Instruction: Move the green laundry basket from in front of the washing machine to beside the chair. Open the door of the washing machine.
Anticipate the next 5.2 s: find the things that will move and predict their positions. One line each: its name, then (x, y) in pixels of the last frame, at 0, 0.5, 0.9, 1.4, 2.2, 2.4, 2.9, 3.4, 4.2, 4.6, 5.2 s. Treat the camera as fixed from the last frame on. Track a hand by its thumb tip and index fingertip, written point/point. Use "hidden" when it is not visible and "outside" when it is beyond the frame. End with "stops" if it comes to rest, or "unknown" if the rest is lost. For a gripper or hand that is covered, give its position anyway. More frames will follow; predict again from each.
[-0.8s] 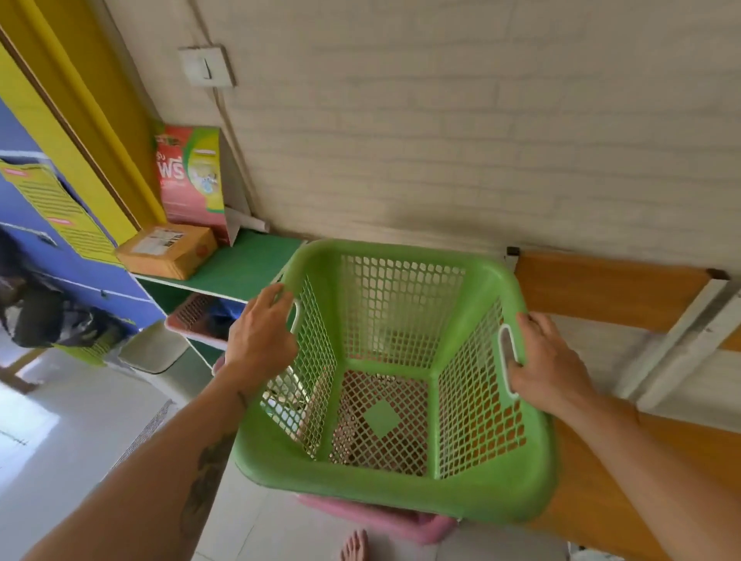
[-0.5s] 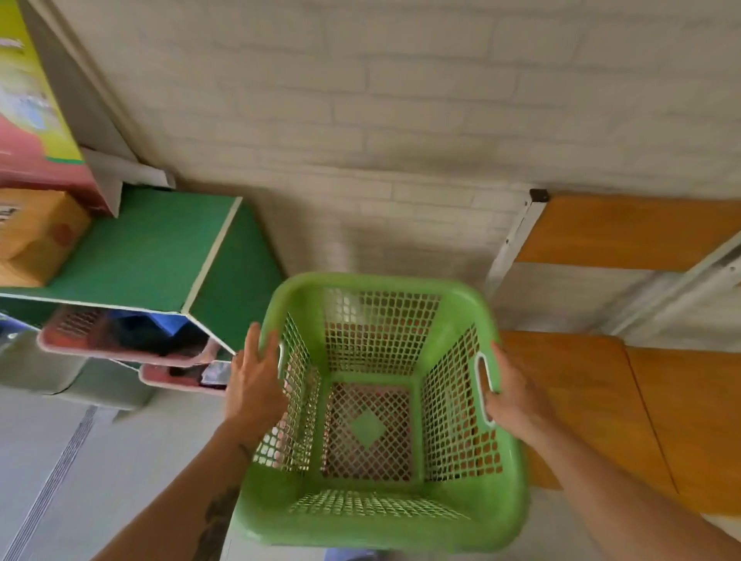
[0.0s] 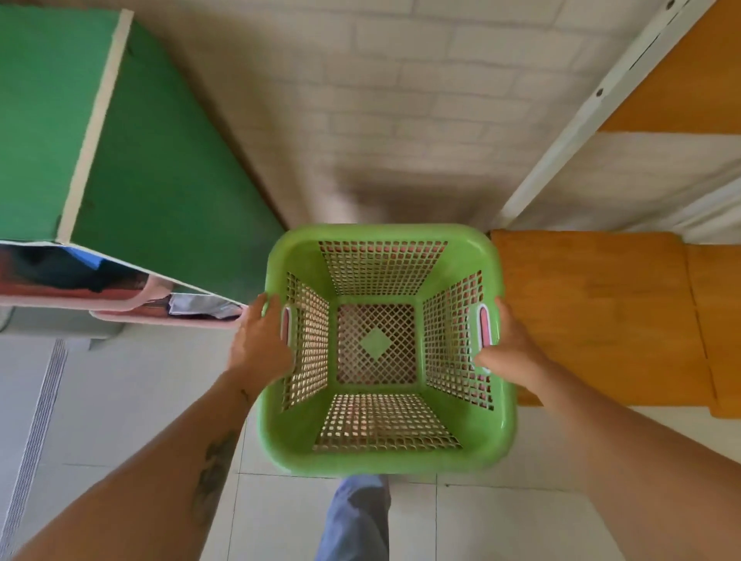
green plastic laundry basket: (384, 347) (432, 400) (432, 400) hidden hidden hidden hidden hidden hidden hidden hidden
left hand: (280, 346)/(279, 299) (443, 321)/(451, 289) outside unknown
right hand: (485, 362)/(497, 296) (697, 430)/(705, 362) outside unknown

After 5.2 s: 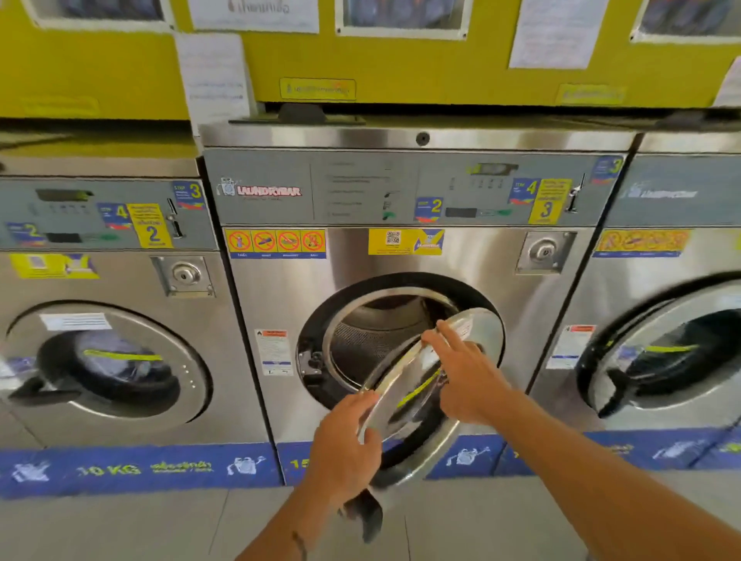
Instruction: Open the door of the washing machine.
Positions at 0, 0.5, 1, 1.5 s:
round steel washing machine door: (421, 399) (460, 446) (460, 448) (544, 468)
left hand: (375, 427)/(381, 392) (474, 382)/(521, 361) (490, 384)/(516, 367) (594, 405)/(609, 383)
right hand: (444, 398)/(424, 335) (495, 470)/(507, 409) (458, 468)/(498, 406) (629, 528)/(646, 446)

